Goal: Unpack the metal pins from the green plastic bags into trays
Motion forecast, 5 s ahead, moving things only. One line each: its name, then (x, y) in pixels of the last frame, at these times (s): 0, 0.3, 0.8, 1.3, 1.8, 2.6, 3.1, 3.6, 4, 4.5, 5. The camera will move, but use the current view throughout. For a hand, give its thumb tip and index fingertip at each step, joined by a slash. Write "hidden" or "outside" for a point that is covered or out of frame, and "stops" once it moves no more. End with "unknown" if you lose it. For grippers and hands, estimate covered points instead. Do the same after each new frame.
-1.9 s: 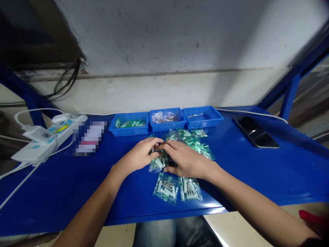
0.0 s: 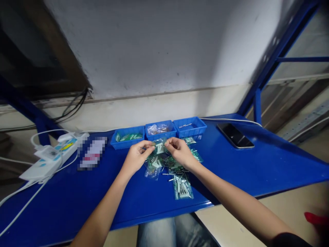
right hand: (164, 144)/(167, 148) (164, 144)/(167, 146) (167, 146)/(169, 146) (165, 143)/(166, 141) (167, 146)/(167, 145) (167, 150)/(166, 147) (166, 150)/(165, 148) (169, 149)/(167, 146) (170, 143)/(170, 140) (166, 143)/(169, 144) (165, 146)/(161, 147)

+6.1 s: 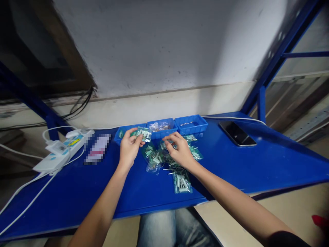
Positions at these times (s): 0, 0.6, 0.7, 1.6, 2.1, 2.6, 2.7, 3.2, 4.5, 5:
green plastic bag of pins: (142, 135) (133, 133) (133, 133) (133, 133) (133, 133) (133, 133) (133, 133) (133, 133) hidden hidden
green plastic bag of pins: (156, 158) (156, 158) (156, 158) (158, 149) (163, 143) (161, 144) (160, 145) (157, 148) (138, 127) (133, 133)
left hand: (143, 134)/(137, 128) (147, 141)/(150, 136) (156, 146)/(158, 143) (154, 139)/(157, 139) (161, 148)/(162, 149) (161, 150)/(162, 148) (161, 150)/(162, 149) (150, 149)/(154, 144) (132, 124)/(134, 128) (165, 147)/(167, 148)
right hand: (167, 142)/(162, 141) (166, 141)/(163, 144) (168, 139)/(165, 142) (163, 143)/(164, 147) (167, 141)/(167, 141) (168, 144)/(164, 144) (168, 143)/(164, 144) (163, 141)/(163, 141) (183, 129)/(180, 131) (175, 141)/(175, 138)

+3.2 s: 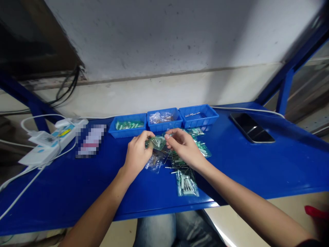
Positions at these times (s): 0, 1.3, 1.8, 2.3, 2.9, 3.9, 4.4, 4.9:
green plastic bag of pins: (158, 143) (136, 118) (130, 124) stops
green plastic bag of pins: hidden (182, 158) (182, 158) (177, 152) (170, 140) (168, 139) (166, 139) (170, 133)
left hand: (150, 144)/(154, 138) (128, 114)/(131, 119) (168, 143)/(170, 144) (171, 147)/(170, 147) (161, 137)/(161, 134) (161, 137)/(161, 136) (159, 131)/(165, 136) (166, 139)/(168, 138)
right hand: (165, 137)/(166, 136) (190, 122)/(186, 124) (179, 135)/(179, 132) (176, 135)/(175, 134) (171, 136)/(170, 129) (174, 129)/(174, 135) (176, 138)/(173, 138) (173, 131)/(170, 135)

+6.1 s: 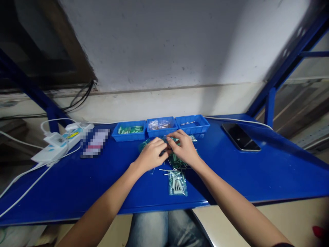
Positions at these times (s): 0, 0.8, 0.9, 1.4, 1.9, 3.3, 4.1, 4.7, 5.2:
green plastic bag of pins: (177, 183) (166, 147) (163, 144) (168, 138) (161, 135) (161, 140) (129, 129) stops
left hand: (169, 151)/(170, 151) (169, 151)/(171, 144) (164, 145)/(165, 142) (170, 150)/(171, 146) (157, 137)/(157, 136) (154, 133)/(160, 136) (149, 135)/(149, 131) (159, 144)/(160, 142) (160, 141)/(164, 138)
right hand: (169, 138)/(166, 138) (172, 133)/(170, 139) (170, 133)/(168, 141) (172, 137)/(171, 135) (169, 143)/(163, 142) (168, 139)/(163, 137) (171, 137)/(170, 129) (169, 138)/(167, 137) (170, 133)/(166, 139)

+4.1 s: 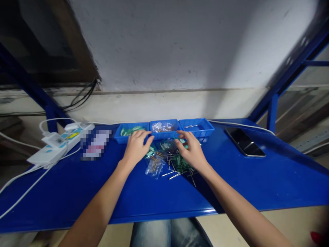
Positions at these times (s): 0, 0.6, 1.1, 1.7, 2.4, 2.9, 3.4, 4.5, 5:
green plastic bag of pins: (167, 145) (167, 146) (172, 142) (167, 140) (170, 140) (166, 141) (166, 142) (137, 129) (142, 131)
left hand: (153, 138)/(153, 134) (163, 147)/(163, 145) (166, 145)/(170, 142) (162, 138)/(163, 140) (166, 165)/(170, 152) outside/(204, 220) (170, 163)/(171, 170) (131, 128)/(132, 126) (143, 128)/(141, 127)
right hand: (177, 141)/(175, 132) (174, 142)/(172, 141) (176, 137)/(172, 143) (178, 146)/(169, 141) (174, 140)/(176, 144) (172, 143)/(174, 146) (173, 144)/(173, 146) (173, 144)/(169, 145) (175, 141)/(173, 143)

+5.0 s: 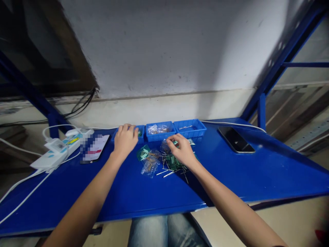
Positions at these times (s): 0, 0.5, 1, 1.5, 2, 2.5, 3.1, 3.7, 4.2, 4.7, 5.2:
green plastic bag of pins: (138, 132) (128, 133) (128, 133) (128, 133) (128, 133) (128, 133) (128, 133) (128, 133) (128, 133) hidden hidden
green plastic bag of pins: hidden hidden (164, 149) (165, 145) (161, 148) (163, 150) (160, 145) (159, 144) (157, 142) (135, 133) (129, 133)
left hand: (138, 130)/(137, 129) (174, 163)/(173, 153) (156, 146)/(154, 140) (160, 144)/(159, 138) (158, 143)/(159, 143) (160, 147)/(159, 148) (156, 141)/(156, 147) (157, 144)/(158, 142) (153, 139)/(157, 142) (133, 132)/(133, 128) (160, 149)/(159, 144)
right hand: (168, 140)/(166, 143) (173, 137)/(171, 139) (179, 142)/(178, 137) (171, 138)/(168, 140) (166, 139)/(165, 145) (165, 141)/(166, 147) (165, 140)/(170, 145) (164, 145)/(162, 146) (165, 144)/(159, 140) (166, 143)/(163, 142) (185, 140)/(186, 138)

